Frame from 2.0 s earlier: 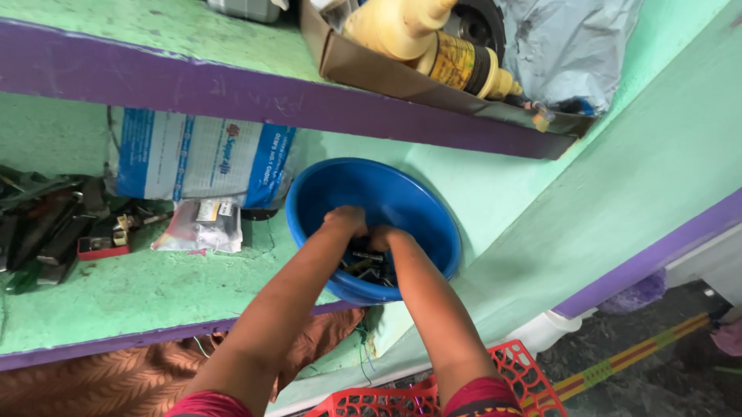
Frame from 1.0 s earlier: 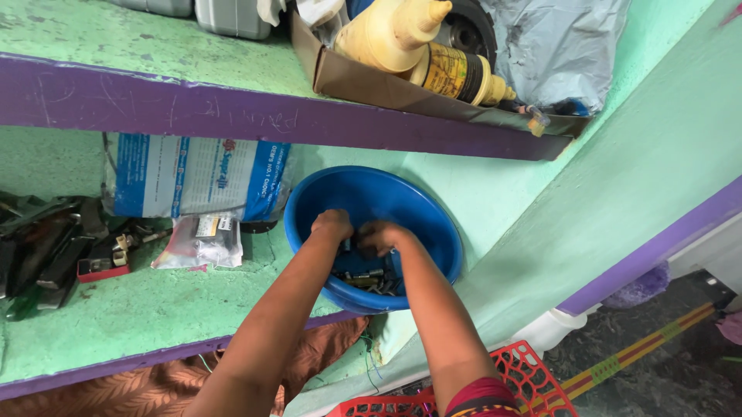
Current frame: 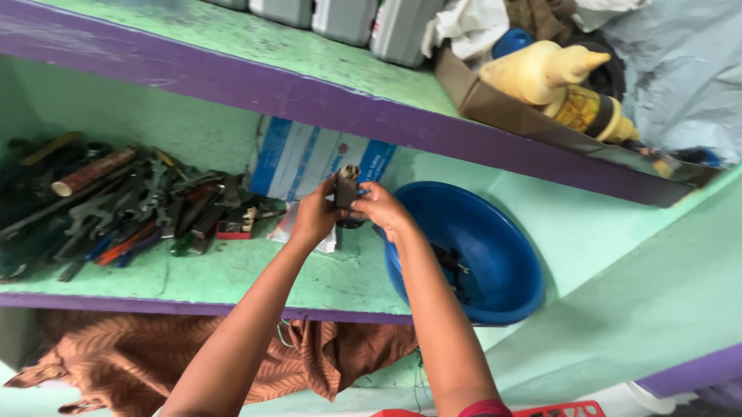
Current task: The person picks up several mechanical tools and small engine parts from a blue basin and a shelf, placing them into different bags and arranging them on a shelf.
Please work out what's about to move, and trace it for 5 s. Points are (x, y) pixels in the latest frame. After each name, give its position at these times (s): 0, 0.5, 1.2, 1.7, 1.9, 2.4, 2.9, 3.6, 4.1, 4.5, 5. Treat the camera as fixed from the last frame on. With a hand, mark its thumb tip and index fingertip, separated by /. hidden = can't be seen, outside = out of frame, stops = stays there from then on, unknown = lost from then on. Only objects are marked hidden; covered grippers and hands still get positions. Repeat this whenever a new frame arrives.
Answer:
dark metal block with ring end: (345, 190) (259, 236) (250, 236) (260, 227) stops
rusty hammer head: (446, 259) (446, 259) (446, 259) (446, 259) (446, 259) (446, 259) (441, 259) (432, 258) (447, 221) (412, 211) (330, 218)
left hand: (344, 214)/(332, 174) (253, 257)/(243, 229) (242, 252)/(230, 238) (299, 213)/(298, 212) (361, 214)/(352, 202) (440, 225)/(442, 205) (443, 241)/(441, 221) (438, 238)/(434, 221) (446, 242)/(437, 194) (409, 238)/(398, 183) (332, 245)/(316, 194)
right hand: (354, 204)/(357, 187) (268, 253)/(265, 240) (260, 249)/(267, 238) (306, 219)/(307, 204) (375, 199)/(371, 195) (454, 235)/(450, 231) (440, 253)/(439, 248) (435, 259)/(436, 261) (451, 217)/(447, 221) (420, 211)/(413, 204) (339, 223)/(330, 213)

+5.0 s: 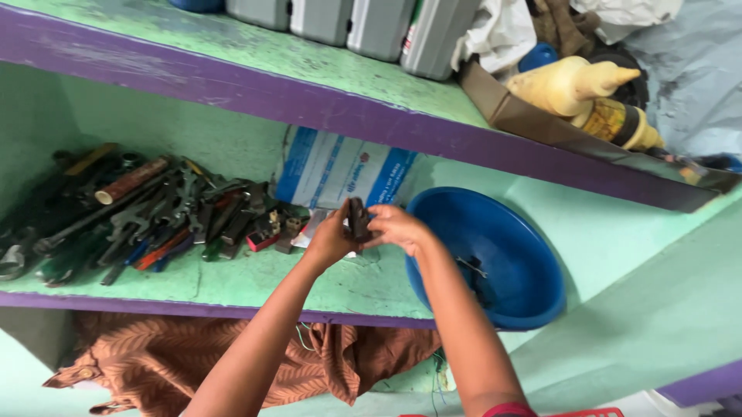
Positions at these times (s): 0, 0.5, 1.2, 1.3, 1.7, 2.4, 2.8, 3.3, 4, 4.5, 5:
rusty hammer head: (356, 221) (276, 263) (228, 248) (231, 246) (240, 246) stops
pair of silver sockets: hidden hidden hidden hidden hidden hidden hidden hidden (447, 262) (449, 257) (472, 208)
left hand: (359, 246)/(344, 199) (276, 287)/(266, 249) (219, 264)/(216, 236) (223, 257)/(220, 230) (272, 243)/(276, 218) (443, 232)/(445, 212) (449, 245)/(445, 243) (439, 250)/(434, 249) (440, 254)/(435, 253) (444, 247)/(441, 250) (460, 194)/(469, 197)
right hand: (367, 226)/(357, 216) (282, 272)/(275, 265) (236, 255)/(230, 245) (242, 253)/(240, 240) (280, 238)/(283, 220) (444, 223)/(439, 215) (449, 263)/(443, 250) (433, 281)/(429, 262) (434, 281)/(432, 273) (443, 260)/(439, 261) (483, 201)/(480, 193)

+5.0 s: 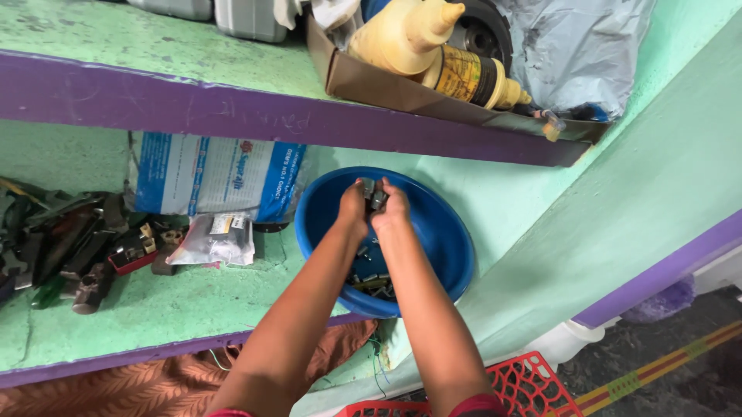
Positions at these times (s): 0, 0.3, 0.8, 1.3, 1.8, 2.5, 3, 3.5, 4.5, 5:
pair of silver sockets: (373, 195) (356, 199) (233, 218) (140, 280) (128, 267) stops
handful of small metal tools: (372, 284) (372, 284) (372, 284) (372, 284) (372, 284) (372, 284) (372, 284) (372, 284) (388, 279) (382, 236)
left hand: (360, 182)/(370, 182) (339, 186)/(346, 180) (228, 220)/(216, 199) (135, 279)/(120, 267) (123, 279)/(120, 259) (219, 232)/(217, 210) (366, 212)/(359, 190) (380, 243)/(371, 234) (394, 242)/(386, 240) (378, 242)/(372, 249)
right hand: (386, 184)/(382, 177) (371, 182)/(369, 172) (245, 208)/(249, 192) (150, 271)/(147, 266) (141, 275)/(138, 252) (237, 230)/(233, 210) (362, 203)/(361, 192) (382, 257)/(385, 254) (379, 258)/(379, 254) (384, 230)/(382, 232)

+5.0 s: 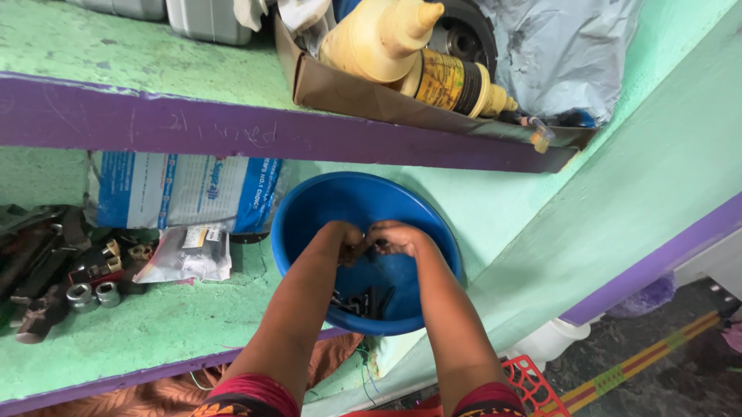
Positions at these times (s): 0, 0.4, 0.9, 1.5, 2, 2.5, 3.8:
handful of small metal tools: (364, 246) (361, 205) (313, 193) (161, 211) (70, 260) (0, 276) (8, 250)
left hand: (362, 249)/(357, 255) (347, 186)/(354, 201) (307, 163)/(325, 184) (184, 194)/(197, 198) (105, 238)/(121, 240) (47, 249)/(44, 254) (58, 235)/(52, 219)
right hand: (367, 238)/(365, 239) (368, 189)/(373, 195) (335, 160)/(339, 162) (181, 194)/(198, 192) (118, 225)/(111, 238) (56, 242)/(52, 251) (70, 224)/(66, 212)

